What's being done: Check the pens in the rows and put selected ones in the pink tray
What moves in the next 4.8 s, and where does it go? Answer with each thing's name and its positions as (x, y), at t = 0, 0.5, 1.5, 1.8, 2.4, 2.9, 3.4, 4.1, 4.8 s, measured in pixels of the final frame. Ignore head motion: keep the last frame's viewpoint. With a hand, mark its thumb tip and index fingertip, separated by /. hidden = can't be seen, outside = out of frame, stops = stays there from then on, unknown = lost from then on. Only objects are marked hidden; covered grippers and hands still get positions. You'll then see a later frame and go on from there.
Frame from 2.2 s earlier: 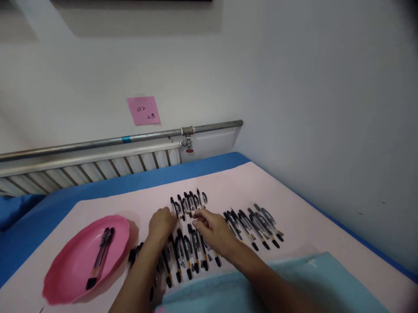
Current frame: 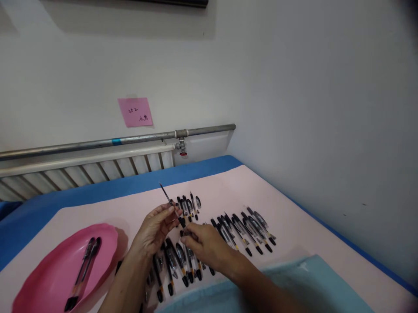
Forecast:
left hand: (174, 208)/(173, 204) (175, 207)/(173, 206) (172, 220)/(175, 220) (171, 216)/(173, 216) (172, 212)/(172, 212) (177, 217)/(178, 214) (178, 207)/(178, 206) (182, 211)/(185, 210) (182, 211)/(184, 214)
right hand: (185, 237)/(186, 241) (187, 236)/(188, 241) (188, 227)/(194, 235) (188, 229)/(193, 236) (186, 236)/(185, 237) (188, 235)/(186, 236) (185, 233)/(183, 238) stops

